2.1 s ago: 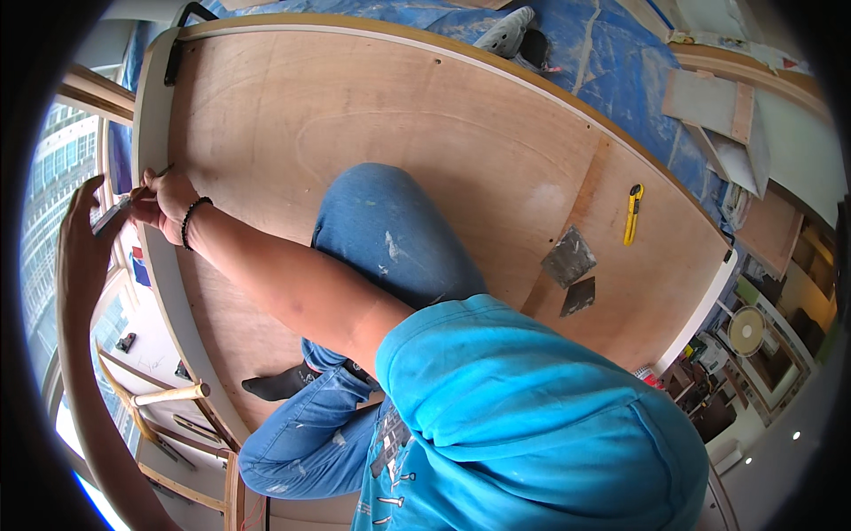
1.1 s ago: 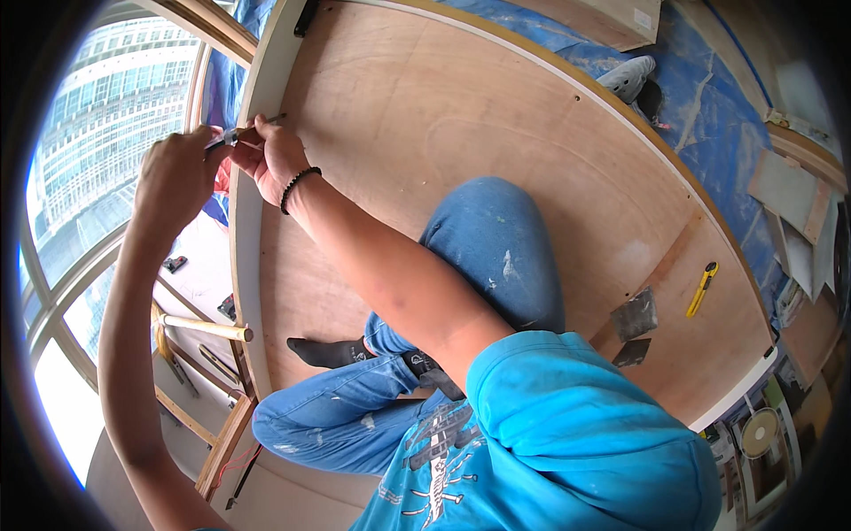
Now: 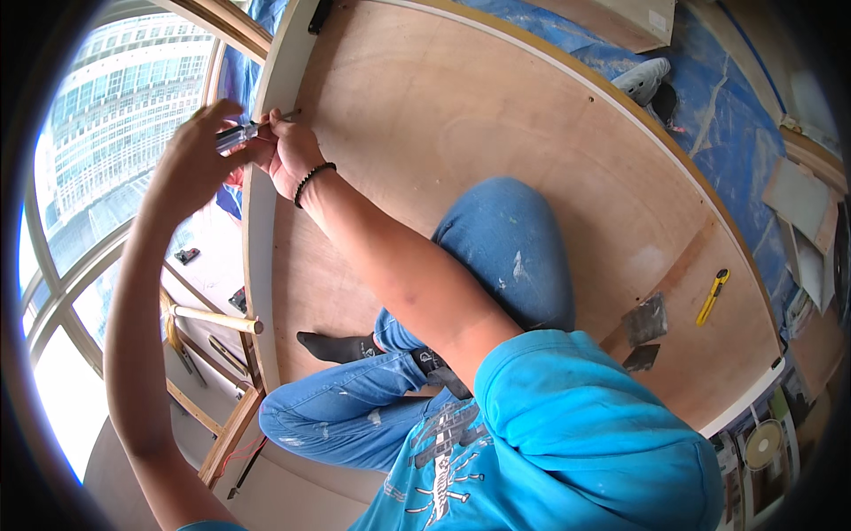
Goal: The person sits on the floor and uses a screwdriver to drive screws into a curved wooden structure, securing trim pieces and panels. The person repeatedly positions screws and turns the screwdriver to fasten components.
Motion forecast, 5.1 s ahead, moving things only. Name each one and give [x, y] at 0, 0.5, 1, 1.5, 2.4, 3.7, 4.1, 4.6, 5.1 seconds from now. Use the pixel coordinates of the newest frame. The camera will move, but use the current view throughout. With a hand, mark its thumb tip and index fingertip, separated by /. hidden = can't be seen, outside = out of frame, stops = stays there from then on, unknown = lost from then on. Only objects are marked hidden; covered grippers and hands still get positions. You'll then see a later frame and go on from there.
screwdriver with clear and dark handle: [249, 130] [253, 132] [250, 136] [256, 135] [258, 133] [218, 199] [203, 378] [199, 367] [192, 396]
larger gray metal scraper blade: [645, 320] [645, 320] [645, 320] [645, 320] [645, 320] [645, 320] [645, 320] [662, 299] [667, 293]
smaller dark metal scraper blade: [641, 358] [641, 358] [641, 358] [641, 358] [641, 358] [641, 358] [641, 358] [644, 339] [640, 318]
left hand: [248, 154]/[238, 131] [249, 142]/[229, 152] [249, 134]/[229, 156] [248, 127]/[244, 157] [257, 137]/[241, 157] [219, 221]/[207, 234] [210, 398]/[210, 384] [209, 390]/[210, 373] [204, 415]/[202, 394]
right hand: [278, 105]/[262, 117] [277, 111]/[257, 125] [273, 108]/[249, 119] [281, 105]/[257, 118] [279, 114]/[264, 122] [314, 134]/[316, 118] [330, 166]/[337, 148] [615, 283]/[645, 266] [600, 255]/[624, 236]

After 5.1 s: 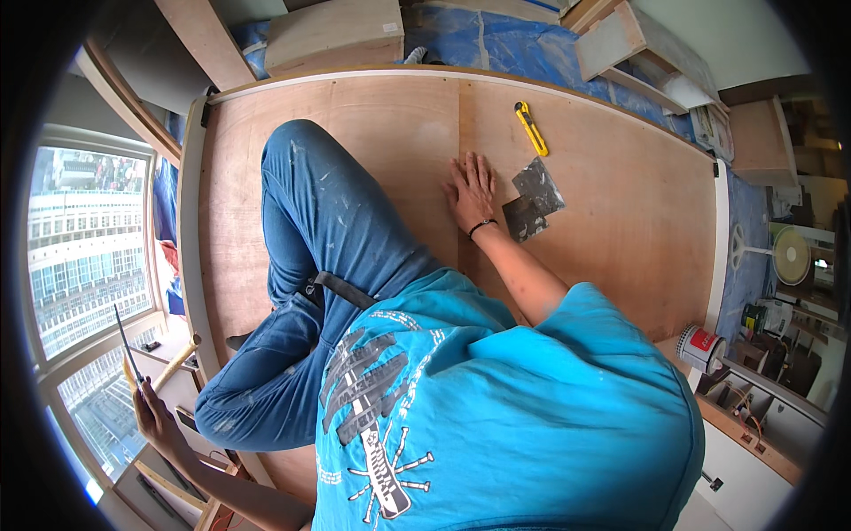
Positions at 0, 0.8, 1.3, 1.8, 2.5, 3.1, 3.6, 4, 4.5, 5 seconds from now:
screwdriver with clear and dark handle: [136, 369] outside hidden hidden [111, 156] [177, 145] [347, 186] [380, 160] [398, 150] [398, 148]
left hand: [142, 386]/[145, 376] [147, 46]/outside unknown
right hand: [445, 185]/[453, 159] [535, 299]/[564, 281] [533, 295]/[555, 279] [467, 276]/[480, 255] [431, 255]/[449, 235] [563, 299]/[574, 288] [473, 204]/[472, 190] [398, 204]/[400, 201] [412, 197]/[410, 201] [418, 187]/[413, 192]

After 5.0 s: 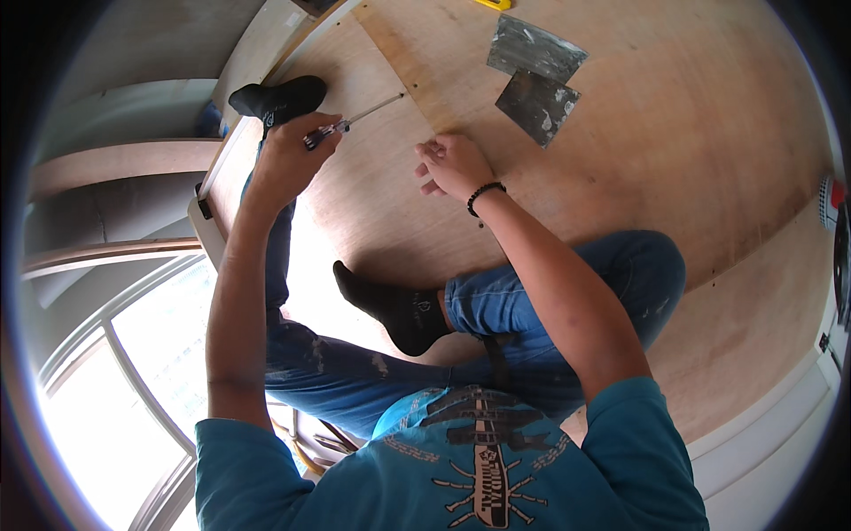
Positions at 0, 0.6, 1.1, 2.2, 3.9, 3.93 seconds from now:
screwdriver with clear and dark handle: [346, 123] [379, 101] [348, 68] [357, 80] [347, 85] [348, 86]
left hand: [337, 131]/[335, 118] [381, 81]/[357, 79] [347, 75]/[332, 55] [319, 79]/[335, 48] [338, 78]/[323, 58] [337, 74]/[321, 56]
right hand: [417, 148]/[420, 157] [359, 109]/[366, 83] [358, 99]/[356, 78] [347, 91]/[340, 66] [344, 101]/[340, 72] [344, 102]/[340, 72]

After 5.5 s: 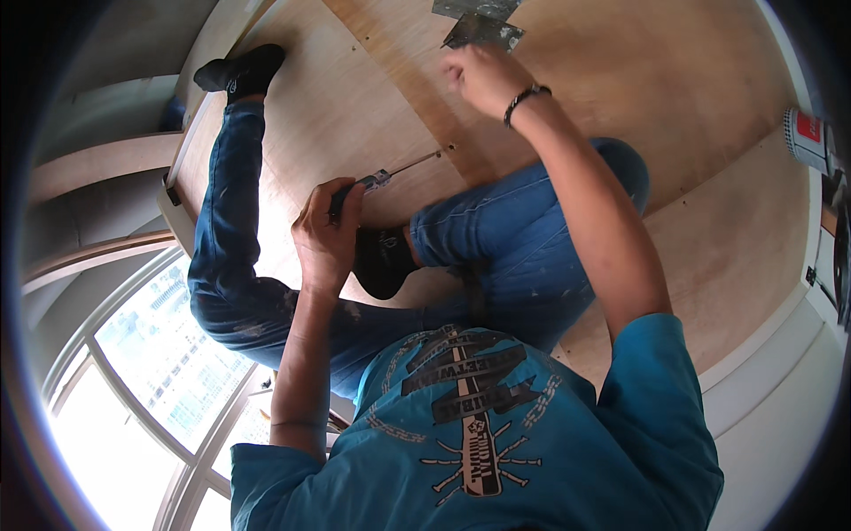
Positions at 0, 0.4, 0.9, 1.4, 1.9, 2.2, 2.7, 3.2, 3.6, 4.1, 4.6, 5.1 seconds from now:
screwdriver with clear and dark handle: [383, 177] [389, 171] [390, 171] [390, 170] [393, 171] [397, 171] [412, 174] [426, 178] [403, 156] [407, 155] [429, 162] [417, 164]
left hand: [359, 189]/[349, 183] [363, 186]/[353, 179] [367, 184]/[357, 175] [363, 184]/[353, 176] [369, 183]/[360, 173] [377, 183]/[365, 174] [422, 175]/[424, 145] [423, 194]/[429, 166] [399, 155]/[384, 135] [404, 157]/[387, 145] [431, 176]/[401, 158] [441, 185]/[417, 156]
right hand: [455, 74]/[447, 67] [486, 123]/[478, 124] [473, 131]/[465, 127] [466, 121]/[451, 127] [461, 125]/[452, 131] [461, 127]/[449, 131] [430, 179]/[418, 153] [400, 186]/[410, 169] [396, 172]/[398, 158] [405, 168]/[409, 148] [419, 171]/[415, 151] [416, 173]/[400, 143]

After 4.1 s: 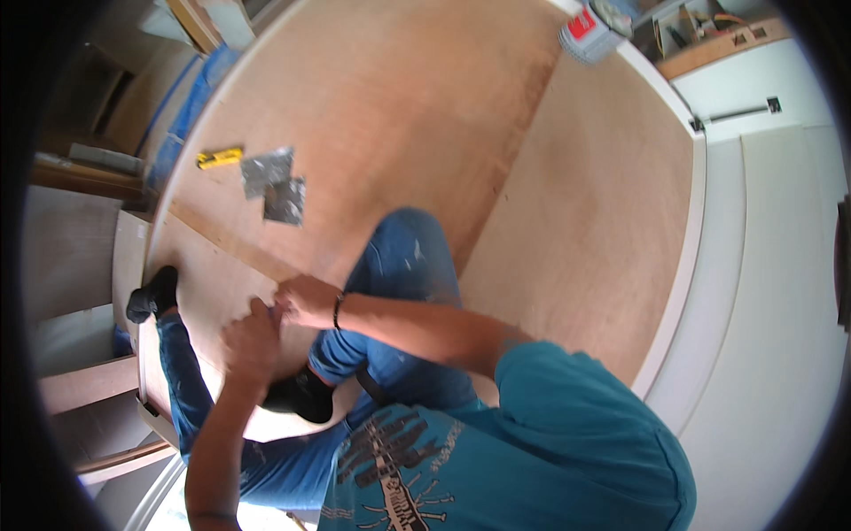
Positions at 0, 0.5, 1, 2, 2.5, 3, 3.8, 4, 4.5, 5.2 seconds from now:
left hand: [272, 317]/[258, 315] [288, 321]/[265, 319] [290, 324]/[265, 314] [274, 328]/[259, 315] [278, 318]/[254, 302] [276, 314]/[252, 295] [271, 318]/[253, 306] [271, 312]/[249, 296] [262, 309]/[247, 302] [252, 327]/[245, 325]
right hand: [283, 324]/[278, 309] [290, 322]/[281, 309] [286, 324]/[265, 310] [282, 336]/[269, 319] [285, 320]/[269, 303] [283, 319]/[271, 306] [273, 319]/[262, 307] [279, 317]/[265, 304] [294, 314]/[275, 293] [281, 257]/[268, 255]

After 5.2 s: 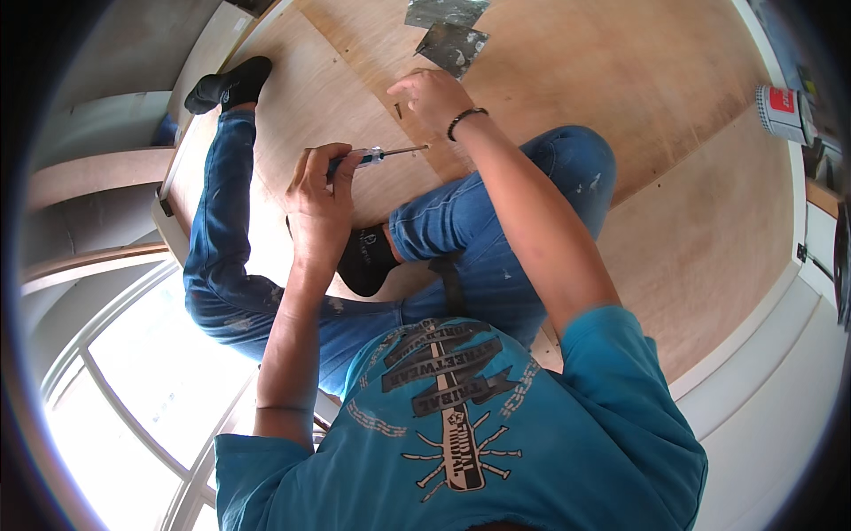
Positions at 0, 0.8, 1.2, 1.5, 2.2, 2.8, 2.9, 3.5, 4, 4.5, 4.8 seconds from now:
screwdriver with clear and dark handle: [378, 155] [384, 153] [437, 135] hidden hidden [416, 135] stops
left hand: [355, 156]/[346, 151] [360, 171]/[367, 154] [417, 157]/[413, 151] [419, 165]/[417, 149] [423, 172]/[393, 159] [426, 148]/[392, 127] [431, 152]/[402, 126] [401, 143]/[392, 116] [402, 144]/[388, 123] [411, 150]/[392, 124] [424, 152]/[390, 129]
right hand: [415, 99]/[399, 90] [472, 105]/[448, 105] [430, 153]/[419, 133] [414, 162]/[413, 152] [420, 160]/[406, 148] [414, 151]/[405, 136] [412, 154]/[406, 138] [407, 152]/[403, 129] [411, 153]/[400, 128] stops

